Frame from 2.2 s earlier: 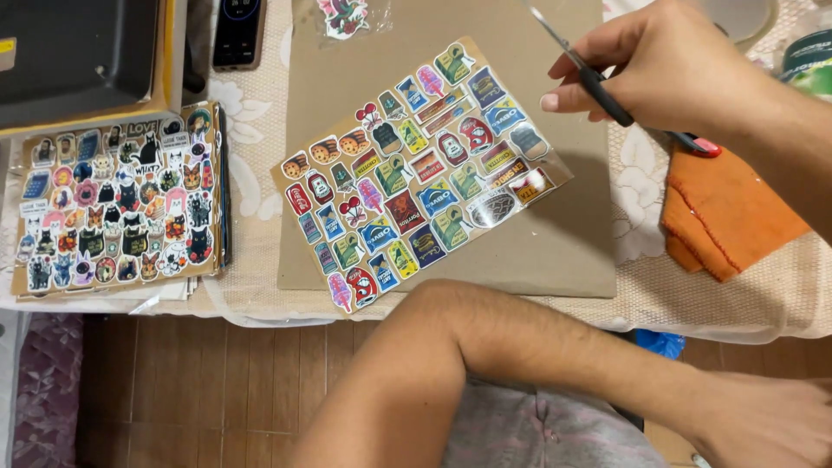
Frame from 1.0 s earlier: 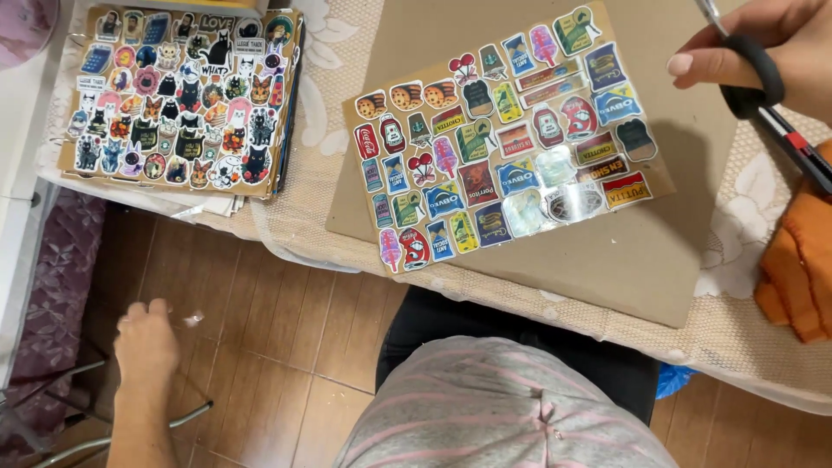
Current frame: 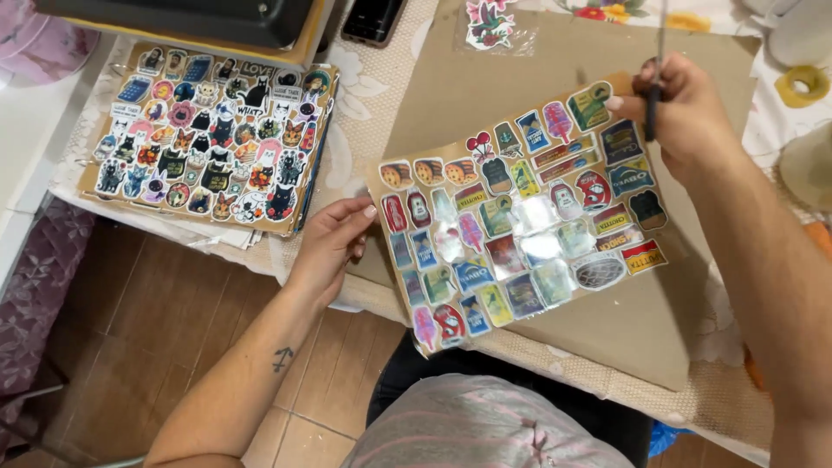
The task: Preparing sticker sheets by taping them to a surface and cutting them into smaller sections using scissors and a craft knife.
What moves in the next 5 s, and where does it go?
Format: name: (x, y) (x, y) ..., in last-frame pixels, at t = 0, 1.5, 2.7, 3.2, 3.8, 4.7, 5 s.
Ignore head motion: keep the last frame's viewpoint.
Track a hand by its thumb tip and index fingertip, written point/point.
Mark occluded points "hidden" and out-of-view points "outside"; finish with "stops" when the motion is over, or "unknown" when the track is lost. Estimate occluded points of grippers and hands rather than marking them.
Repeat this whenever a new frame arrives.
black-handled scissors: (655, 75) hidden (822, 287) (712, 189) (680, 207) (667, 205) (667, 202)
brown sheet of food and drink stickers: (520, 211) (654, 165) (586, 182) (572, 221) stops
pink bubble tea sticker: (424, 326) (446, 213) hidden hidden hidden hidden hidden
left hand: (373, 213)/(370, 199) (439, 39)/(463, 28) (468, 191)/(493, 159) (705, 267)/(680, 178) (521, 181)/(495, 118) (397, 218)/(413, 192) (398, 219)/(410, 194)

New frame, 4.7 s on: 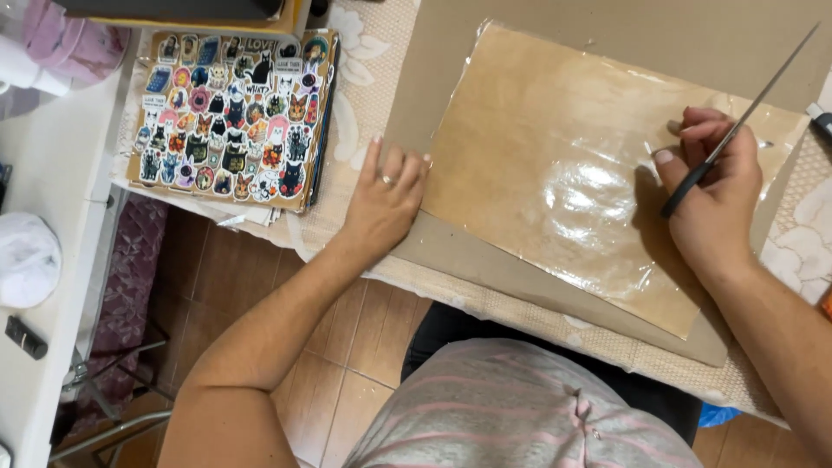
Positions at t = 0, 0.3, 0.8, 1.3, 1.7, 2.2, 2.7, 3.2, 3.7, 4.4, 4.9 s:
black-handled scissors: (722, 146) (722, 142) (700, 147) (708, 163) (772, 158) (774, 161) (789, 136) (789, 135) (798, 138) outside outside
brown sheet of food and drink stickers: (598, 175) (598, 175) (591, 173) (557, 139) (437, 52) (546, 126) (551, 107) (555, 110) (557, 118) (581, 98) (579, 91)
pink bubble tea sticker: hidden hidden hidden hidden (627, 145) (735, 129) (750, 95) (754, 83) outside outside outside
left hand: (407, 183)/(422, 155) (408, 184)/(420, 157) (458, 79)/(444, 62) (447, 28)/(440, 21) (541, 197)/(547, 171) (667, 179)/(687, 167) (710, 127)/(716, 106) (727, 101)/(727, 87) outside (495, 200)/(513, 217) (530, 172)/(539, 153)
right hand: (665, 155)/(688, 141) (666, 155)/(687, 141) (650, 166)/(664, 146) (632, 173)/(662, 156) (671, 198)/(686, 166) (692, 163)/(743, 155) (703, 136)/(763, 134) (709, 133)/(757, 131) (720, 137)/(767, 139) (777, 57)/outside (802, 31)/outside

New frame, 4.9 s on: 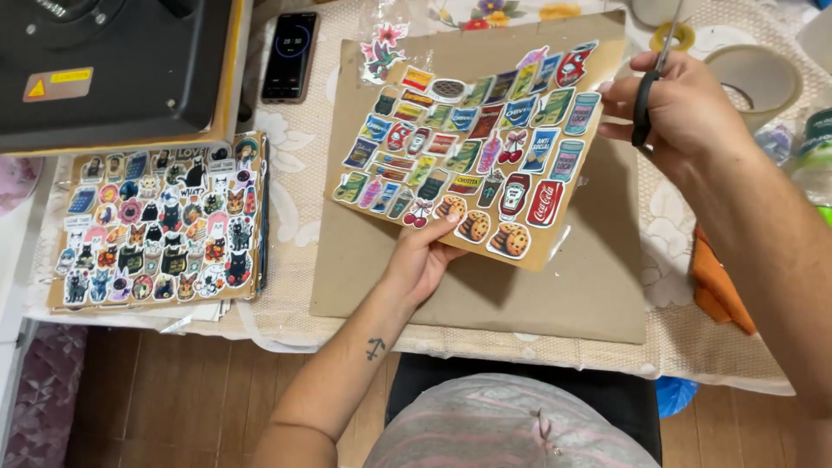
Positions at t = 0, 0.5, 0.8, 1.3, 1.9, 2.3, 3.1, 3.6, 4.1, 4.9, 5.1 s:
black-handled scissors: (654, 75) (756, 45) (633, 167) (571, 252) (583, 268) (582, 265) (584, 263) (587, 267) (587, 261) stops
brown sheet of food and drink stickers: (474, 149) (391, 71) (425, 45) (384, 79) (418, 105) stops
left hand: (455, 218)/(459, 202) (451, 180)/(428, 144) (448, 162)/(427, 131) (430, 174)/(391, 137) (453, 207)/(423, 165) (451, 207)/(423, 166) (451, 205)/(427, 166) (454, 207)/(427, 166) (457, 206)/(432, 167) stops
right hand: (605, 90)/(637, 64) (683, 42)/(723, 12) (582, 192)/(599, 166) (533, 272)/(555, 260) (545, 279)/(567, 281) (542, 275)/(566, 278) (542, 274)/(567, 280) (545, 278)/(569, 283) (546, 275)/(571, 286) stops

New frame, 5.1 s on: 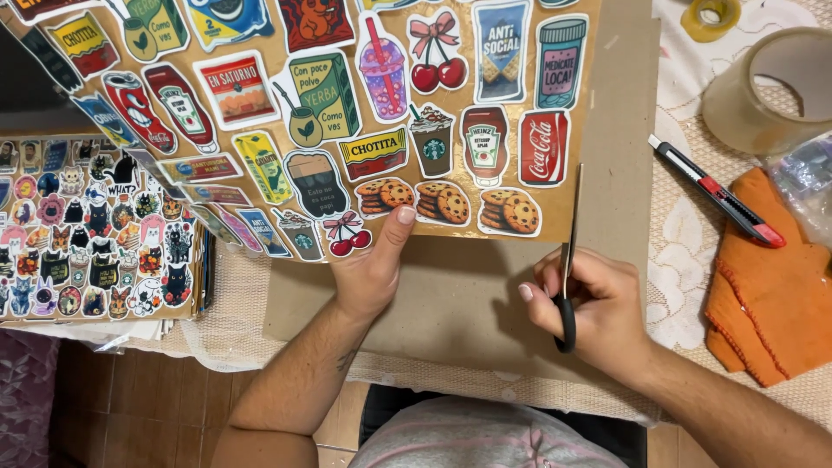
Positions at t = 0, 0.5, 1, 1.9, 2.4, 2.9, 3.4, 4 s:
black-handled scissors: (569, 260) (569, 246) (571, 215) (581, 197) (626, 152) (635, 139) (636, 130) (644, 125)
brown sheet of food and drink stickers: (335, 85) (326, 87) (326, 81) (322, 84) (364, 110) (373, 111) (375, 113) (382, 123)
left hand: (403, 208)/(366, 163) (397, 210)/(362, 163) (395, 209)/(364, 163) (397, 213)/(368, 167) (427, 229)/(409, 192) (432, 230)/(419, 197) (435, 228)/(424, 198) (439, 236)/(431, 206)
right hand: (520, 281)/(550, 297) (519, 274)/(545, 279) (515, 238)/(539, 246) (518, 234)/(535, 214) (524, 228)/(562, 179) (528, 215)/(570, 172) (527, 203)/(567, 174) (533, 197)/(573, 174)

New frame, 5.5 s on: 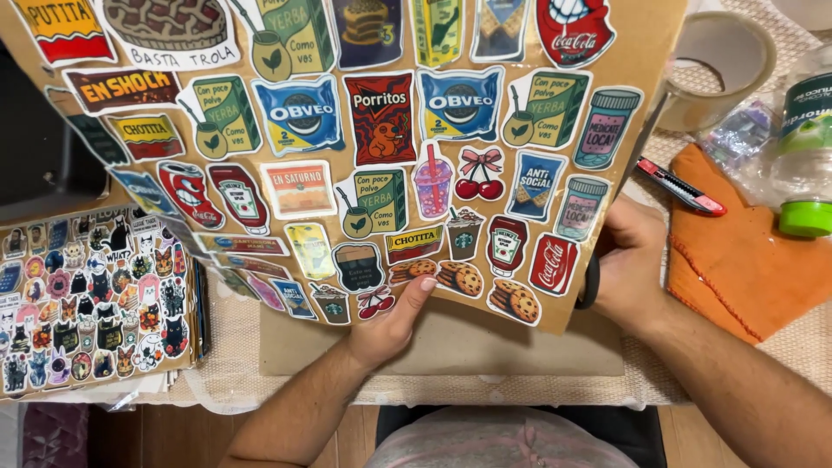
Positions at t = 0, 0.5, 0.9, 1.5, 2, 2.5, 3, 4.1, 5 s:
black-handled scissors: (621, 189) (632, 174) (623, 187) (608, 219) (620, 166) (618, 195) (621, 176) (590, 212) (574, 260)
brown sheet of food and drink stickers: (380, 175) (387, 178) (387, 178) (384, 179) (374, 180) (376, 167) (382, 176) (424, 256) (418, 269)
left hand: (432, 279)/(413, 247) (438, 282)/(420, 250) (443, 282)/(424, 255) (436, 282)/(417, 251) (424, 281)/(403, 248) (424, 274)/(403, 238) (426, 288)/(408, 249) (501, 205)/(493, 79) (542, 193)/(500, 175)
right hand: (512, 251)/(554, 225) (517, 235)/(565, 218) (521, 227)/(567, 216) (515, 227)/(558, 213) (517, 230)/(545, 192) (566, 270)/(564, 222) (561, 251)/(560, 190) (534, 239)/(552, 229) (523, 296)/(533, 259)

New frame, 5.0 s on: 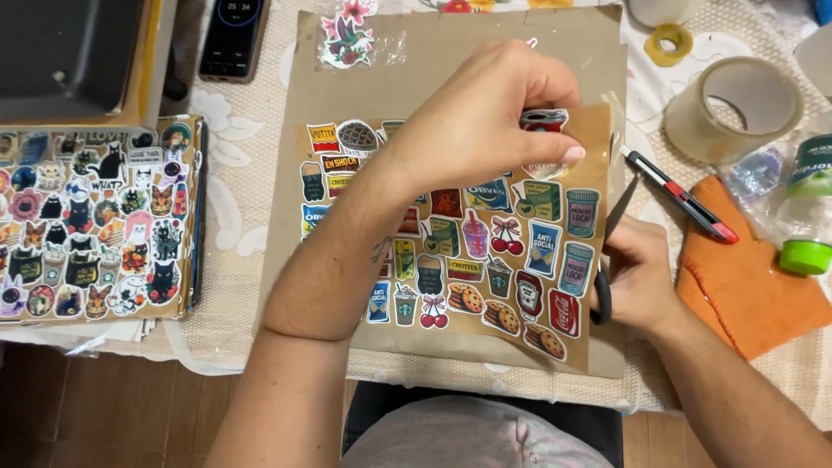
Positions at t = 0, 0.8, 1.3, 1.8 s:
left hand: (581, 156)/(539, 133) (590, 164)/(560, 148) (588, 162)/(550, 144) (587, 161)/(536, 136)
right hand: (552, 276)/(563, 240) (563, 257)/(578, 253) stops

